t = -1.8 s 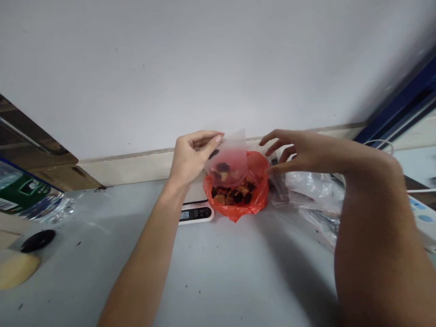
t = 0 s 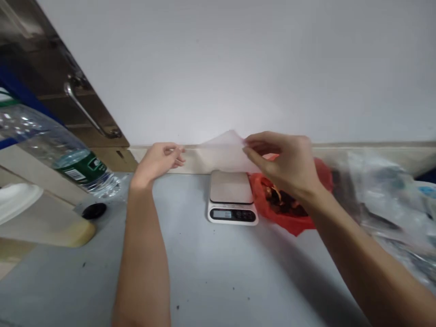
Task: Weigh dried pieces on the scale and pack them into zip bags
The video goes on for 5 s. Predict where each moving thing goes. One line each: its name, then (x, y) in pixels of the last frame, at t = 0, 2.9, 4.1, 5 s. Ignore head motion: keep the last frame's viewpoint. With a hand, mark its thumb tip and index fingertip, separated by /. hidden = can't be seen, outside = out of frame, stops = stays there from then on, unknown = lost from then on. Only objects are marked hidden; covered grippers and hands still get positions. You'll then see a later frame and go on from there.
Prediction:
clear zip bag with dried pieces: (221, 153) (203, 206) stops
clear zip bag with dried pieces: (380, 193) (281, 161) (253, 183) (259, 176)
left hand: (194, 150)/(187, 155) (259, 141)/(251, 144) (278, 188)/(261, 194) (264, 161)/(263, 171)
right hand: (241, 149)/(238, 149) (327, 116)/(295, 156) (263, 180)/(276, 183) unknown

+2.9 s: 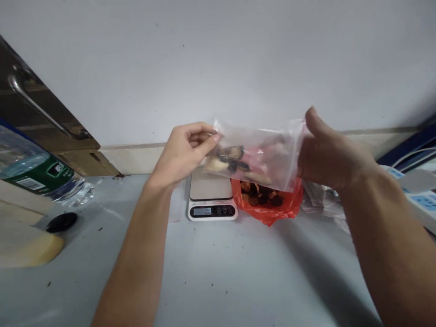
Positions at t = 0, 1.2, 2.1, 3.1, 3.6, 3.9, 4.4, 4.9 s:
clear zip bag with dried pieces: (252, 156) (228, 181) (235, 173) (272, 155) (277, 141) (259, 132) (183, 156) (158, 198)
left hand: (228, 137)/(222, 141) (247, 184)/(233, 191) (234, 157)/(234, 167) (255, 133)/(253, 132) (266, 116)/(267, 113) (234, 110)/(227, 109) (161, 139)/(158, 141) (161, 188)/(161, 186)
right hand: (286, 109)/(265, 151) (232, 177)/(247, 178) unknown

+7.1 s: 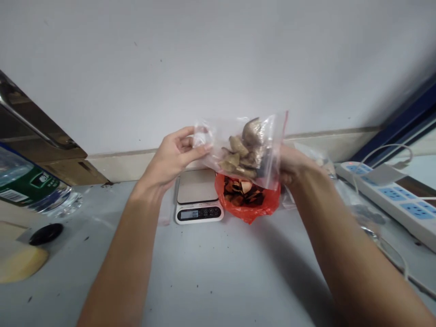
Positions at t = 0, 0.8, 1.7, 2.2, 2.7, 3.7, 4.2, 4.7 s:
clear zip bag with dried pieces: (243, 148) (202, 177) (210, 175) (227, 151) (245, 151) (141, 167) (148, 204) (157, 207)
left hand: (221, 150)/(210, 134) (222, 176)/(211, 177) (214, 164)/(214, 169) (201, 139)/(195, 133) (238, 133)/(234, 134) (133, 159)/(136, 162) (147, 203)/(148, 195) (171, 200)/(173, 180)
right hand: (227, 135)/(235, 152) (206, 177)/(221, 176) (220, 174)/(219, 177) (240, 170)/(229, 146) (260, 167)/(257, 158) (164, 167)/(159, 171) (147, 227)/(150, 230) (172, 227)/(165, 233)

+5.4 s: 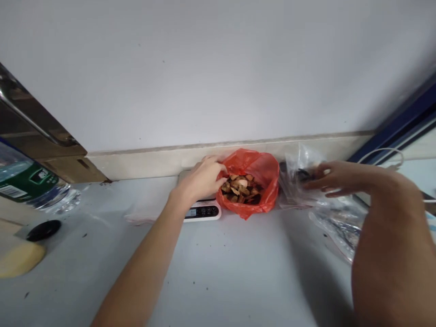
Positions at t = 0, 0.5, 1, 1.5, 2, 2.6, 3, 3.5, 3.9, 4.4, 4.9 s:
clear zip bag with dried pieces: (305, 174) (303, 161) (300, 138) (215, 157) (201, 176) (202, 176) (207, 179) (210, 172) (212, 173) (233, 135) (242, 159)
left hand: (224, 178)/(226, 183) (228, 165)/(233, 160) (235, 146)/(234, 128) (197, 141)/(183, 127) (207, 170)/(201, 163) (210, 171)/(215, 180) (213, 175)/(220, 182) (210, 166)/(212, 171) (210, 165)/(214, 167) (199, 135)/(193, 124) (221, 144)/(215, 134)

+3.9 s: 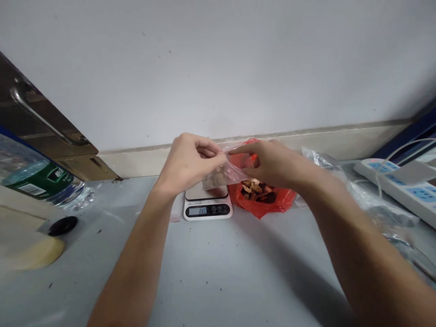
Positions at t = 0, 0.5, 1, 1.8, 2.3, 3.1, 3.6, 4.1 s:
clear zip bag with dried pieces: (223, 170) (246, 128) (254, 154) (284, 138) (256, 152) (206, 143) (167, 163) (162, 143)
left hand: (221, 161)/(225, 163) (208, 129)/(202, 118) (231, 139)/(225, 128) (252, 157)/(249, 155) (248, 139)/(234, 137) (176, 143)/(166, 125) (151, 158)/(146, 157) (146, 154)/(141, 152)
right hand: (244, 174)/(226, 165) (246, 150)/(251, 105) (296, 168)/(315, 173) (277, 158)/(280, 159) (270, 146)/(272, 144) (231, 142)/(241, 144) (181, 154)/(188, 151) (152, 169)/(168, 172)

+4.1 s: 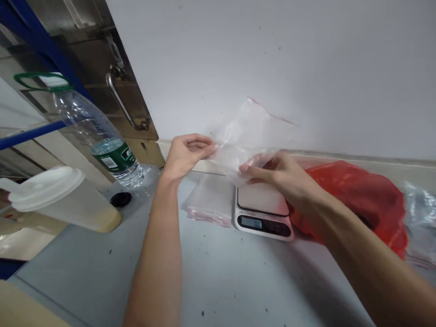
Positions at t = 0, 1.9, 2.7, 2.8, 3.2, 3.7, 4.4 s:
clear zip bag with dried pieces: (249, 141) (245, 201) stops
left hand: (221, 148)/(212, 145) (371, 207)/(374, 218) (370, 210)/(370, 222) (371, 209)/(368, 220) outside/(435, 187) (405, 191)/(358, 171) (398, 180)/(344, 162)

